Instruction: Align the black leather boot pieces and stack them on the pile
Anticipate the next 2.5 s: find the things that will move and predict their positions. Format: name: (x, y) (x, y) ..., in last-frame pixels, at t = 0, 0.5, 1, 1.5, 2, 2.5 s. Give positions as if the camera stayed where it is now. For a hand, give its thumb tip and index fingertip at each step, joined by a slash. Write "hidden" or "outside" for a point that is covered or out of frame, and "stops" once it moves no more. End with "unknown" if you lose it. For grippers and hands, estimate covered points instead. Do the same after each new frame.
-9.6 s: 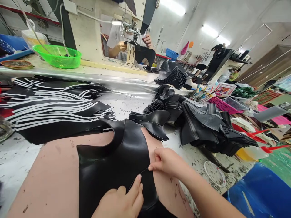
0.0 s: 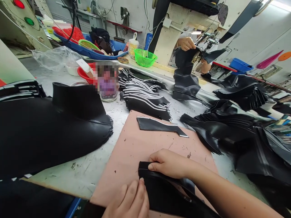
curved black leather boot piece: (175, 188) (177, 186) (182, 181) (184, 181) (183, 171) (181, 170)
white-edged black leather strip: hidden (167, 201) (181, 205) (184, 205) (183, 202) (189, 201)
right hand: (150, 167)/(155, 172) (151, 169)/(156, 173) (173, 168)/(173, 165) (182, 165)/(190, 165) (201, 175)/(195, 148) (195, 172)/(191, 152)

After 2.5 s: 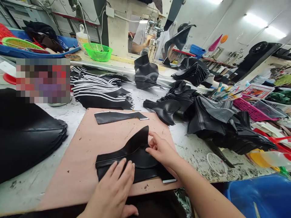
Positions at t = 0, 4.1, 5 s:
curved black leather boot piece: (135, 153) (148, 186) (148, 186)
large black leather boot panel: (20, 130) (99, 129) (89, 141)
left hand: (139, 211)/(136, 167) (84, 177)/(82, 162) (83, 186)/(86, 172)
right hand: (147, 150)/(144, 135) (76, 190)/(83, 188) (86, 197)/(83, 209)

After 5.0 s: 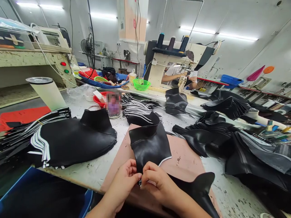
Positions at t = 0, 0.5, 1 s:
curved black leather boot piece: (196, 193) (196, 193) (184, 189)
large black leather boot panel: (149, 144) (148, 147) (159, 146)
left hand: (144, 174)/(141, 167) (133, 173)/(133, 170) (145, 168)/(145, 166)
right hand: (143, 184)/(143, 190) (219, 143)/(228, 141) (183, 191)/(177, 184)

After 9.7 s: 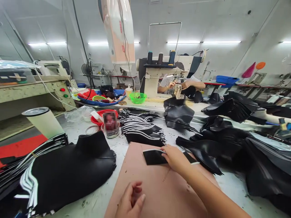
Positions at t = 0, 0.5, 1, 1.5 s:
white-edged black leather strip: (166, 157) outside outside outside
right hand: (164, 156)/(161, 154) outside outside outside

